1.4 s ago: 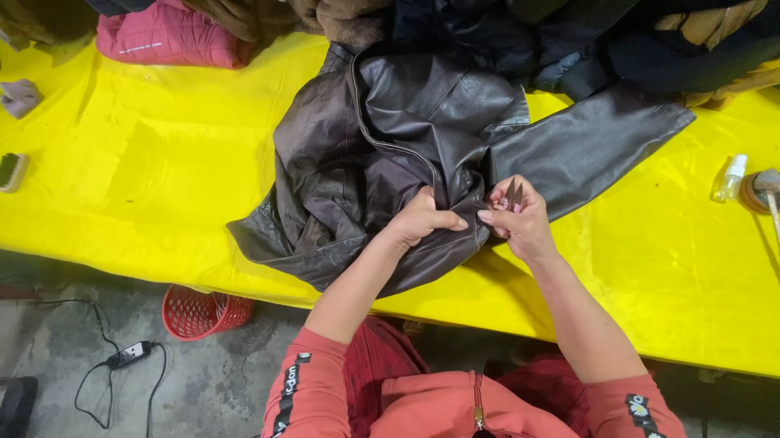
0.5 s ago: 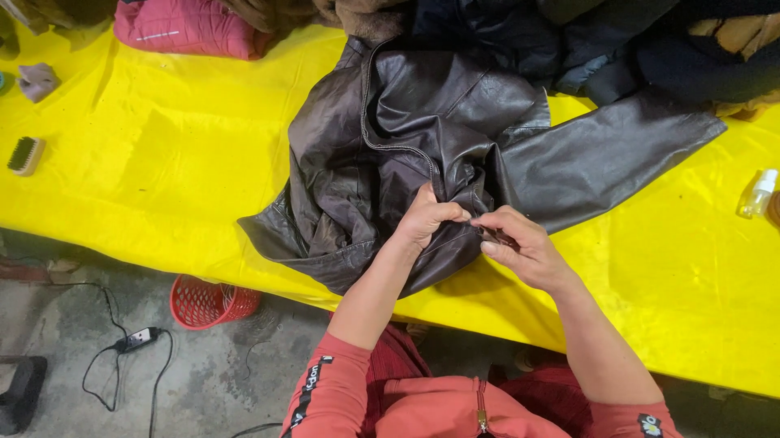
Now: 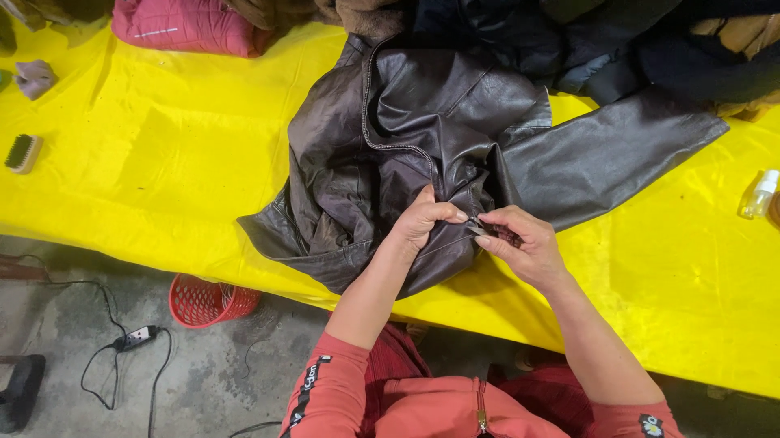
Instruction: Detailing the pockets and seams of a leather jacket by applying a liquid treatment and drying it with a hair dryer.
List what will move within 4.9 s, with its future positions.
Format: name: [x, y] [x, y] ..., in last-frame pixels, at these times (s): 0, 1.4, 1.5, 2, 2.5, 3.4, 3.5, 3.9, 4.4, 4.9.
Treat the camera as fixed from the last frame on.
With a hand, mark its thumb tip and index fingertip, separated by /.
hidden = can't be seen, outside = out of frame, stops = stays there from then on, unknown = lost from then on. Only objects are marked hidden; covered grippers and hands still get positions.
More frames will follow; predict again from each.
small thread snips: [495, 231] [508, 234] [502, 238] [501, 236] [516, 212] [499, 230] [495, 229] [495, 231] [493, 229] [511, 233]
left hand: [458, 218]/[456, 191] [459, 221]/[460, 194] [463, 222]/[462, 194] [463, 223]/[464, 196] [471, 227]/[473, 194] [462, 220]/[460, 191] [459, 221]/[458, 191] [461, 223]/[462, 190] [453, 227]/[455, 192] [469, 228]/[471, 192]
right hand: [478, 239]/[480, 217] [478, 235]/[484, 230] [473, 237]/[484, 235] [474, 238]/[485, 236] [488, 223]/[496, 216] [482, 237]/[480, 213] [481, 237]/[478, 213] [479, 237]/[479, 217] [482, 234]/[481, 218] [480, 233]/[486, 226]

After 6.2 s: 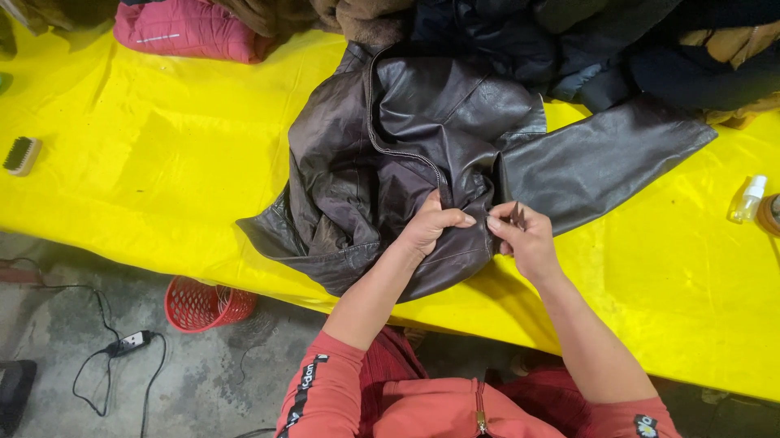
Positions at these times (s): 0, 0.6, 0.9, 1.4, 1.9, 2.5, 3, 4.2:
dark brown leather jacket: [430, 172] [430, 173] [431, 173] [430, 174] [432, 174] [432, 175] [427, 169] [410, 186]
small thread snips: [517, 218] [513, 232] [514, 228] [499, 232] [497, 230] [538, 211] [530, 215] hidden
left hand: [469, 224]/[468, 197] [469, 228]/[468, 198] [466, 225]/[463, 197] [464, 227]/[462, 197] [464, 227]/[464, 196] [463, 233]/[463, 200] [445, 208]/[447, 186] [360, 257]/[377, 230]
right hand: [490, 223]/[491, 218] [487, 222]/[490, 222] [505, 231]/[507, 208] [484, 237]/[482, 220] [485, 235]/[484, 220] [506, 216]/[512, 218] [500, 245]/[511, 199] [658, 163]/[678, 167]

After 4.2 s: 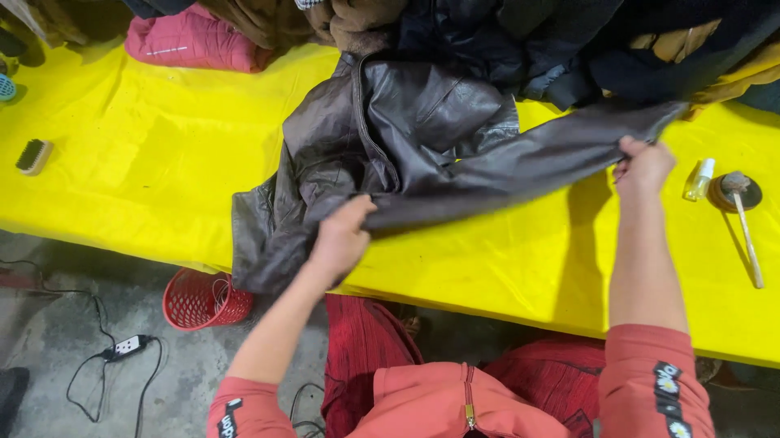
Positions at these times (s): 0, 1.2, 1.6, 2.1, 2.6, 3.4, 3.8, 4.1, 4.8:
dark brown leather jacket: [402, 168] [407, 176] [410, 170] [406, 173] [400, 177] [404, 185] stops
small thread snips: hidden hidden hidden hidden hidden hidden [503, 184] [476, 218] [460, 212]
left hand: [357, 231]/[372, 205] [435, 197]/[423, 149] [456, 243]/[445, 193] [454, 251]/[446, 194] [453, 252]/[448, 193] [401, 295]/[425, 263] [405, 299]/[428, 279] [432, 254]/[430, 203] [433, 249]/[423, 184]
right hand: [622, 143]/[639, 145] [548, 154]/[549, 137] [528, 164]/[525, 156] [580, 129]/[573, 135] [692, 127]/[705, 108] [556, 158]/[546, 156] [503, 149]/[500, 142] [454, 205]/[439, 195] [436, 204]/[424, 193]

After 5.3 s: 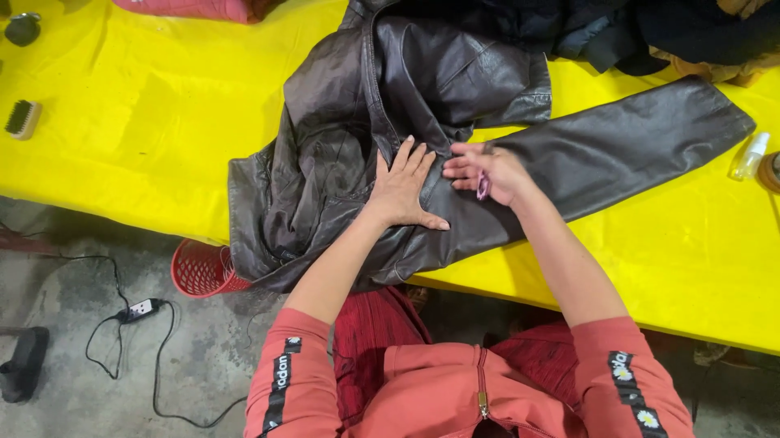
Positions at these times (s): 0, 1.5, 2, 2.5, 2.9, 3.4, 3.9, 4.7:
small thread snips: [484, 176] hidden hidden hidden hidden hidden hidden outside
left hand: [450, 230]/[432, 155] [448, 231]/[448, 164] [441, 231]/[441, 163] [422, 155]/[427, 138] [433, 172]/[439, 152] [444, 217]/[441, 159] [447, 217]/[444, 158] [466, 214]/[445, 162]
right hand: [466, 153]/[452, 146] outside outside [409, 249]/[399, 218] [425, 235]/[426, 192] [465, 227]/[467, 189] [503, 163]/[512, 134] outside

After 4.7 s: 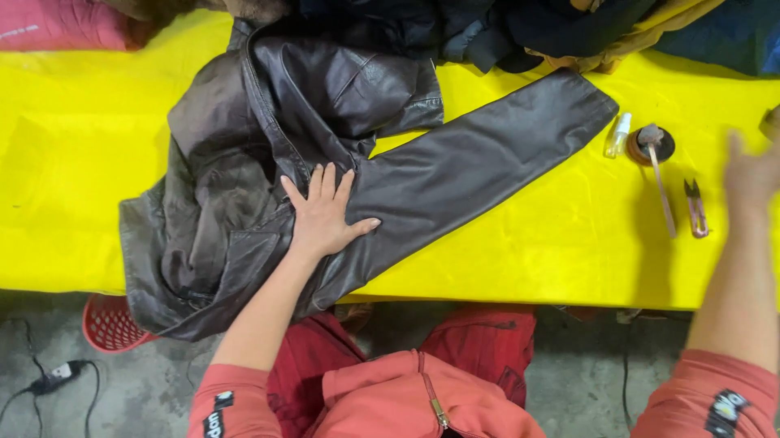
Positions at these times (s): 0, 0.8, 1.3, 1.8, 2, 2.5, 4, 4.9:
black and gold hair dryer: hidden hidden hidden [637, 105] [576, 168] [480, 198] [486, 208] [515, 168]
left hand: [377, 220]/[349, 171] [384, 225]/[356, 172] [381, 227]/[354, 174] [370, 220]/[352, 179] [356, 249]/[339, 211] [368, 290]/[338, 221] [352, 295]/[341, 220] [382, 236]/[369, 164]

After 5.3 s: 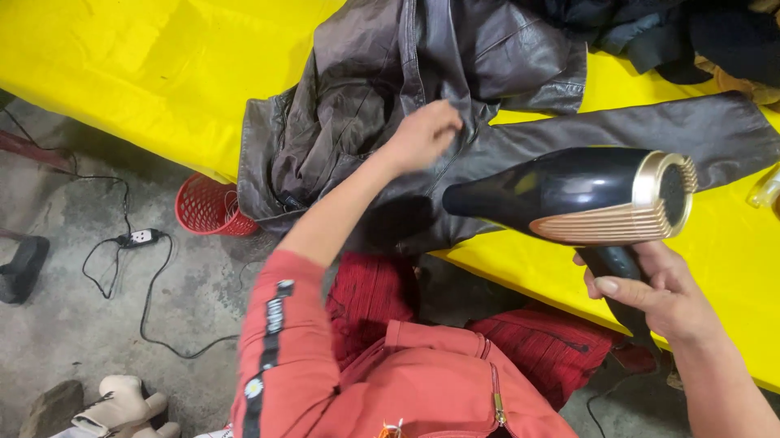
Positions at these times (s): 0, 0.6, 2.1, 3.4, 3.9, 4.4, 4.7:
dark brown leather jacket: [441, 131] [441, 140] [446, 135] [458, 136] [470, 134] [470, 134] [459, 129]
black and gold hair dryer: [587, 198] [643, 183] [729, 187] hidden hidden hidden hidden
left hand: [451, 141]/[459, 138] [465, 226]/[476, 186] [523, 204]/[529, 155] [586, 247]/[611, 231] [590, 246]/[610, 231] [590, 215]/[606, 199] [459, 165]/[466, 126]
right hand: [602, 284]/[591, 242] [647, 278]/[643, 222] [717, 279]/[729, 232] unknown

